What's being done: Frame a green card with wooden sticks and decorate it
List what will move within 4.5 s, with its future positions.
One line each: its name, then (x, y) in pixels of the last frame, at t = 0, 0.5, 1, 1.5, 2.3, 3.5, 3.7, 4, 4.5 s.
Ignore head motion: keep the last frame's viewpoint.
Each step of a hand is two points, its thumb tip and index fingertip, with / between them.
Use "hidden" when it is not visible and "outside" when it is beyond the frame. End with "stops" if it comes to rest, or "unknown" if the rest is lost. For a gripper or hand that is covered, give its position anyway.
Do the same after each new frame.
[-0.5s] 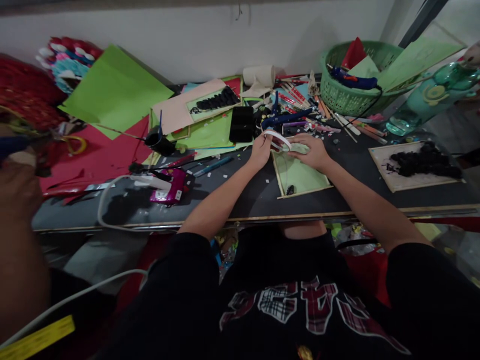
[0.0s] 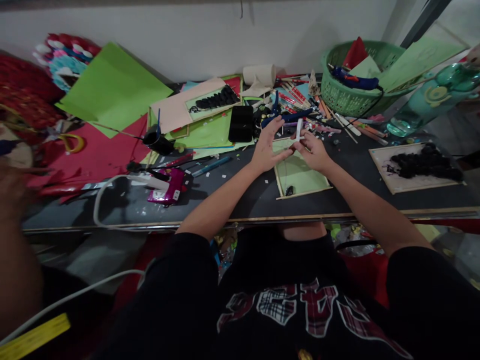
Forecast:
white tape roll: (299, 130) (293, 131) (294, 139) (306, 135) (327, 128) stops
small black decoration piece: (289, 191) (289, 191) (289, 191) (289, 191) (289, 191) (291, 173) (288, 156) (288, 145) (289, 145)
left hand: (289, 153)/(285, 122) (290, 150)/(293, 140) (293, 151)/(289, 148) (289, 151)/(289, 150) (292, 149)/(292, 145) (290, 183)/(298, 174) (287, 162)/(294, 152) (288, 153)/(290, 140) (289, 153)/(289, 141)
right hand: (294, 144)/(288, 141) (291, 144)/(285, 143) (292, 149)/(289, 152) (293, 145)/(294, 152) (294, 144)/(294, 141) (305, 131)/(303, 134) (303, 137)/(299, 138) (294, 145)/(293, 147) (292, 145)/(292, 147)

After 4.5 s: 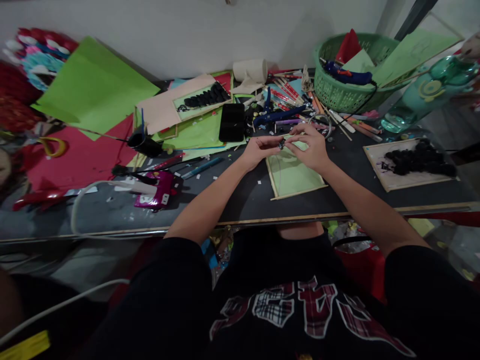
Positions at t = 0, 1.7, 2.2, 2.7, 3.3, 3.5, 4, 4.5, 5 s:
right hand: (284, 144)/(284, 145) (283, 147)/(284, 142) (283, 148)/(284, 144) (285, 146)/(285, 142) (285, 144)/(287, 141) (286, 142)/(289, 136) (286, 143)/(286, 140) (287, 141)/(286, 134) (287, 142)/(285, 140)

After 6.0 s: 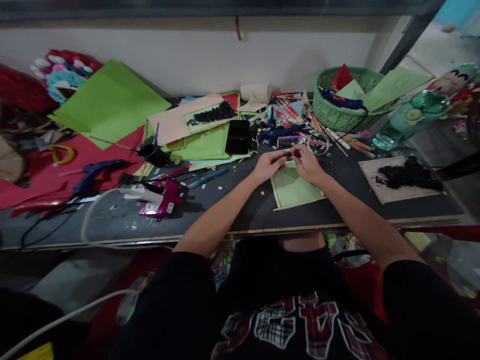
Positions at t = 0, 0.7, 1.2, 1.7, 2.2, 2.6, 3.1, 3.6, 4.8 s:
small black decoration piece: (289, 156) (284, 151) (286, 155) (286, 155) (286, 156) (288, 156) (288, 158) (287, 157) (258, 139)
left hand: (289, 158)/(291, 152) (286, 156)/(285, 148) (287, 161)/(286, 152) (284, 161)/(285, 153) (285, 160)/(284, 155) (282, 162)/(283, 158) (282, 160)/(283, 158) (284, 160)/(283, 156) (260, 143)/(260, 132)
right hand: (291, 156)/(291, 155) (293, 151)/(293, 143) (289, 155)/(288, 153) (287, 158)/(288, 144) (287, 162)/(287, 142) (283, 164)/(286, 148) (285, 162)/(288, 142) (284, 161)/(288, 140) (305, 159)/(312, 159)

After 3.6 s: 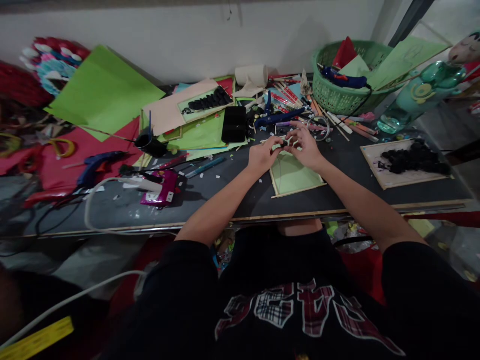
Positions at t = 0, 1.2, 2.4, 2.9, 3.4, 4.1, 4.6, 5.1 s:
green card framed with wooden sticks: (294, 169) (294, 169) (290, 144) (294, 151) (290, 168) (292, 168) (290, 164) (287, 158)
small black decoration piece: (285, 144) (254, 127) hidden hidden hidden hidden hidden (296, 166)
dark blue glue gun: (276, 118) (276, 118) (276, 118) (276, 118) (276, 118) (265, 90) (274, 92) (274, 92)
left hand: (282, 148)/(281, 144) (257, 130)/(257, 118) (256, 113)/(252, 101) (276, 151)/(282, 143) (273, 172)/(281, 166) (270, 159)/(278, 150) (281, 158)/(292, 153) (291, 167)/(301, 159)
right hand: (282, 148)/(286, 126) (305, 146)/(312, 146) (312, 140)/(314, 135) (323, 129)/(327, 122) (296, 119)/(290, 110) (289, 99)/(283, 97) (278, 137)/(278, 132) outside/(310, 1)

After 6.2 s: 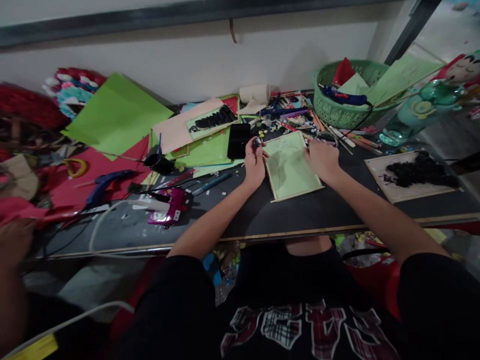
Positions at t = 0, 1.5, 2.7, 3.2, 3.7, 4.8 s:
small black decoration piece: (257, 144) (281, 156) (284, 160) (277, 156) (274, 156) (267, 151)
left hand: (260, 147)/(259, 136) (279, 162)/(281, 152) (279, 165)/(287, 155) (279, 158)/(282, 149) (280, 160)/(279, 150) (269, 150)/(273, 146)
right hand: (307, 150)/(312, 148) (285, 156)/(284, 150) (289, 162)/(285, 151) (300, 152)/(299, 140) (287, 163)/(277, 145) (287, 162)/(290, 166)

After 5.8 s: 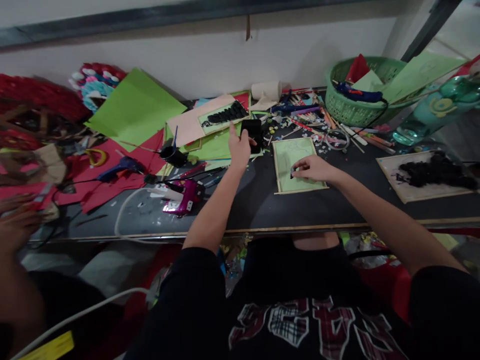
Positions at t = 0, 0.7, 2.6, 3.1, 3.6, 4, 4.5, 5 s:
white tape roll: (338, 139) (338, 139) (338, 139) (338, 139) (339, 139) (341, 132) (341, 128) (325, 144)
small black decoration piece: (293, 173) (285, 190) hidden (286, 189) stops
left hand: (248, 126)/(247, 117) (281, 161)/(290, 160) (280, 160)/(283, 161) unknown
right hand: (289, 178)/(291, 175) (282, 185)/(288, 189) (258, 192)/(257, 162) (278, 161)/(281, 133) (328, 148)/(329, 147) (329, 142)/(326, 138) (335, 141)/(329, 138) (324, 148)/(320, 142)

